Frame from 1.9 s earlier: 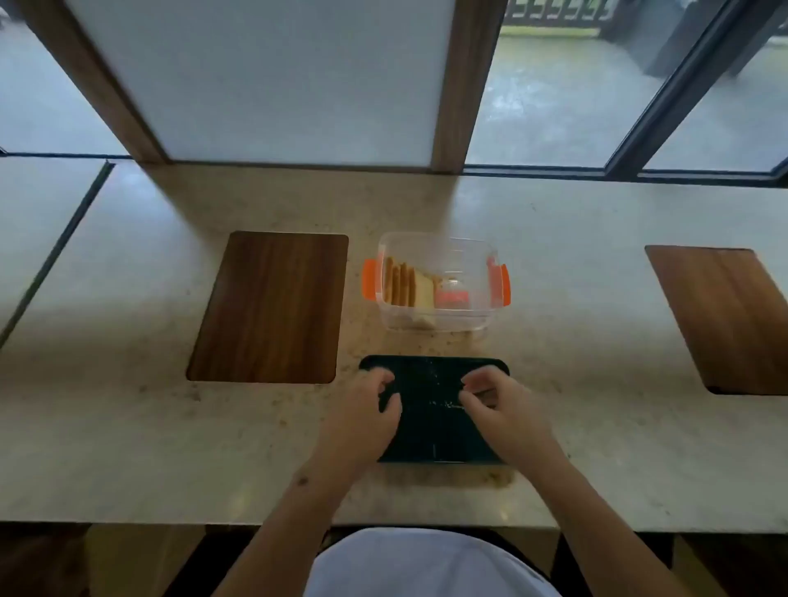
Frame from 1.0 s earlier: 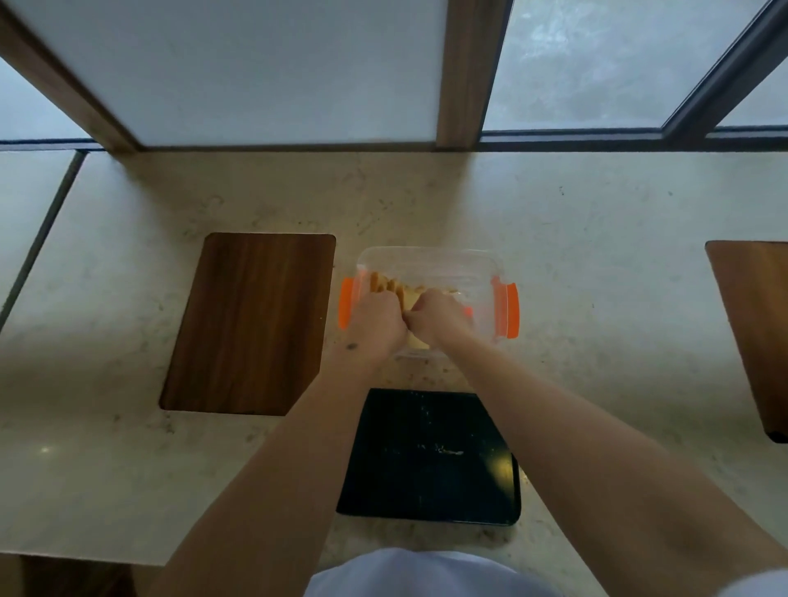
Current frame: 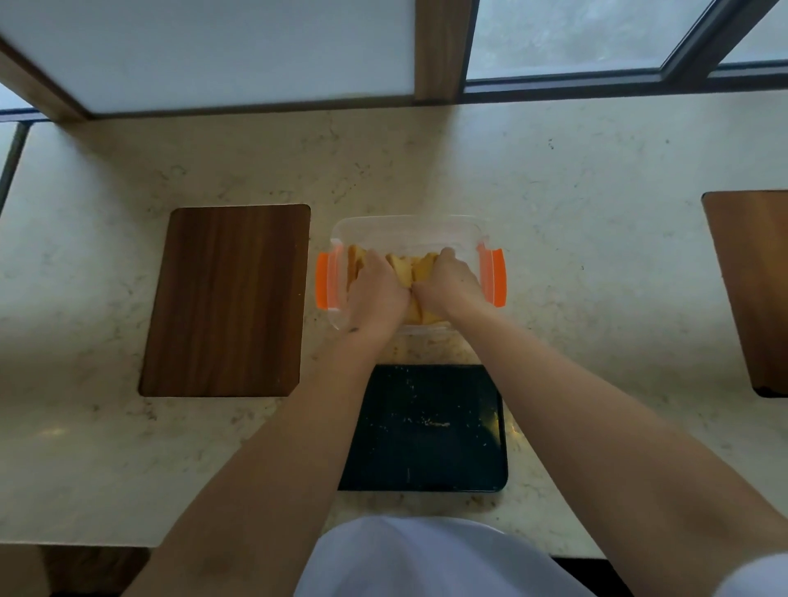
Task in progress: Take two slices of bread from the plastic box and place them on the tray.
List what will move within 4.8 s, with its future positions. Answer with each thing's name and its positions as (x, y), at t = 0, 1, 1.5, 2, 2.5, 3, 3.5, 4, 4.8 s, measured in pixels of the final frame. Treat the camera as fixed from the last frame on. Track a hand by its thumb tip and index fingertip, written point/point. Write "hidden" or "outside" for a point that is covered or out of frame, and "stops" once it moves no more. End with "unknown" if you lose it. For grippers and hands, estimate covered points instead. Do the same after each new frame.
slice of toast bread: (427, 287) (407, 450) (359, 412) (357, 407) (348, 400) (356, 404) stops
slice of toast bread: (399, 283) (321, 466) (302, 456) (307, 444) (313, 449) (374, 418) (372, 449) (361, 451) (363, 461)
left hand: (398, 276)/(385, 261) (300, 478)/(287, 456) (276, 467)/(268, 449) (285, 448)/(274, 432) (295, 448)/(285, 438) (359, 439)/(340, 398) (338, 465)/(329, 441) (333, 457)/(325, 440) (338, 468)/(351, 442)
right hand: (421, 286)/(443, 253) (405, 443)/(412, 424) (353, 396)/(359, 366) (376, 427)/(374, 374) (366, 416)/(364, 370) (389, 437)/(398, 431) (396, 459)/(402, 432) (382, 450)/(394, 429) (386, 472)/(370, 440)

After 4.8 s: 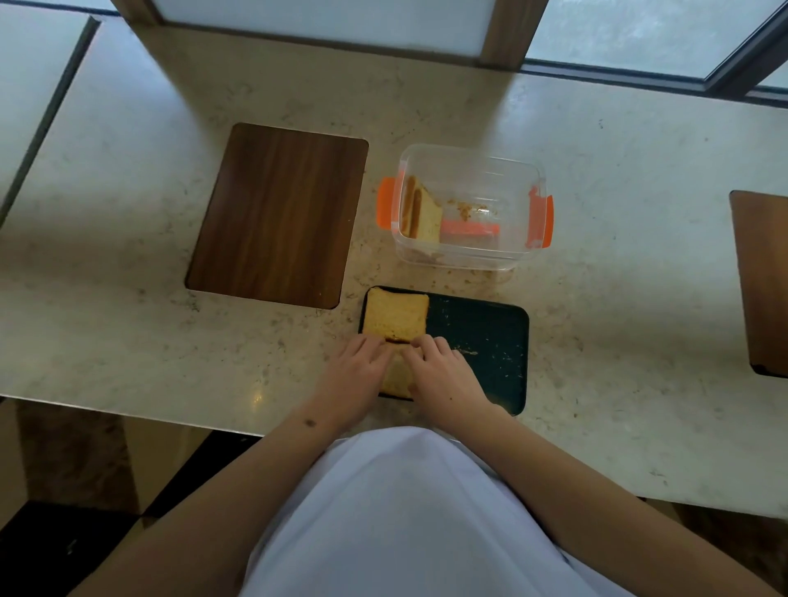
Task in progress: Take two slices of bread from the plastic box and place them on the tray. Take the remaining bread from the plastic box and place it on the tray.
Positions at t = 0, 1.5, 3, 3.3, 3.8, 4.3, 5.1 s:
slice of toast bread: (426, 215) (435, 194) (553, 204) (490, 347) (487, 361) (497, 334) (492, 330)
slice of toast bread: (410, 207) (427, 181) (518, 167) (460, 313) (400, 336) (387, 337) (411, 343)
left hand: (374, 371)/(389, 350) (456, 180)/(430, 185) (529, 181)/(521, 161) (466, 325)/(465, 315) (402, 329)/(397, 313) (386, 329)/(384, 315) (406, 336)/(403, 325)
right hand: (416, 383)/(405, 353) (437, 221)/(435, 229) (552, 178)/(551, 175) (492, 328)/(490, 318) (494, 362)/(500, 365) (505, 344)/(501, 347) (498, 355)/(503, 355)

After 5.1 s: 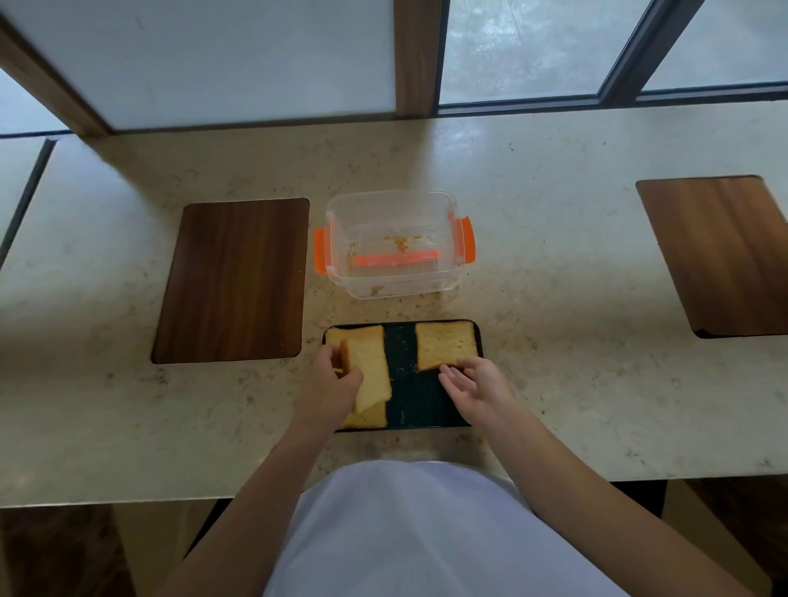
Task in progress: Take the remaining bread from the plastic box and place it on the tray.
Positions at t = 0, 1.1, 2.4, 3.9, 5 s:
slice of toast bread: (367, 372) (449, 395) stops
left hand: (359, 366)/(354, 356) (424, 403)/(418, 400) (444, 394)/(448, 350) (329, 402)/(333, 394) (344, 400)/(345, 389)
right hand: (453, 368)/(463, 368) (461, 371)/(470, 364) (457, 401)/(453, 355) (389, 407)/(396, 386) (394, 408)/(403, 400)

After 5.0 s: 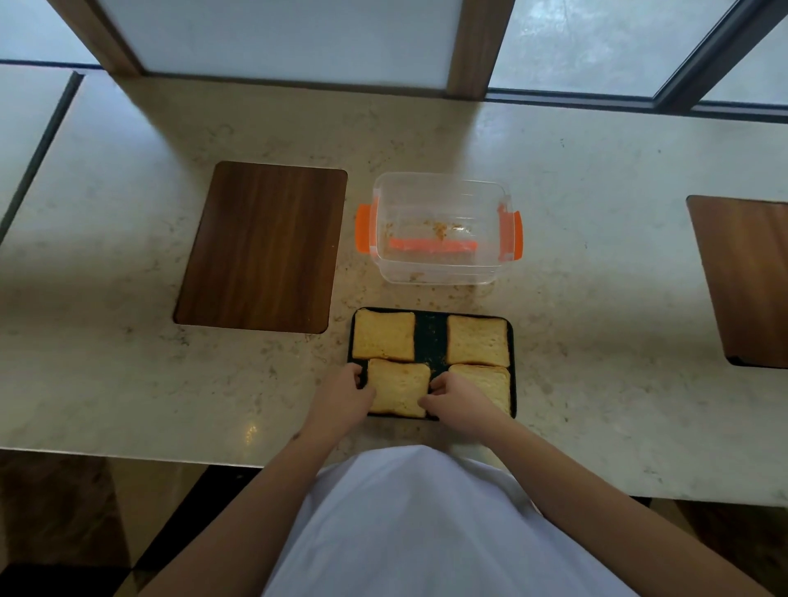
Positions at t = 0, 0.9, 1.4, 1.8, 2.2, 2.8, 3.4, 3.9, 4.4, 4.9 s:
slice of toast bread: (384, 335) (390, 335) (404, 336) (404, 336) (402, 336) (395, 334) stops
slice of toast bread: (484, 389) (484, 389) (484, 389) (484, 389) (484, 389) (484, 389) (477, 392) (477, 393) (469, 393) (466, 394)
left hand: (371, 385)/(371, 373) (381, 355)/(377, 359) (394, 357)/(382, 335) (385, 359)/(375, 330) (388, 362)/(373, 334) (384, 363)/(370, 344) (464, 383)/(448, 362) (466, 388)/(451, 372) (456, 385)/(445, 376) (453, 348)/(444, 333)
right hand: (419, 398)/(428, 391) (410, 359)/(415, 351) (421, 359)/(427, 346) (421, 368)/(437, 339) (415, 364)/(430, 343) (408, 362)/(422, 340) (495, 388)/(506, 367) (496, 393)/(508, 374) (487, 387)/(497, 372) (500, 361)/(511, 342)

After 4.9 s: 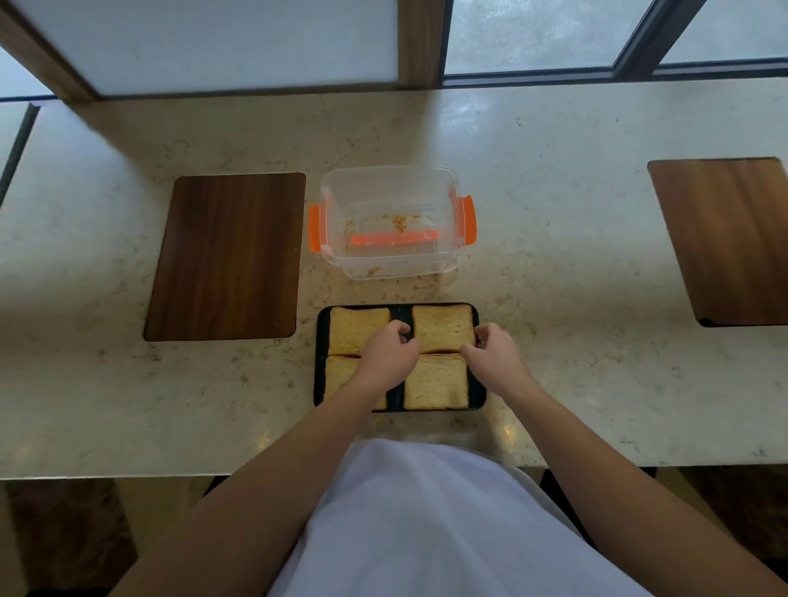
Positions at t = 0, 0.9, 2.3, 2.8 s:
left hand: (414, 337)/(408, 324) (408, 335)/(403, 326) (404, 424)/(398, 383) (405, 518)/(390, 459)
right hand: (465, 345)/(476, 326) (450, 345)/(461, 328) (425, 426)/(435, 387) (432, 509)/(441, 459)

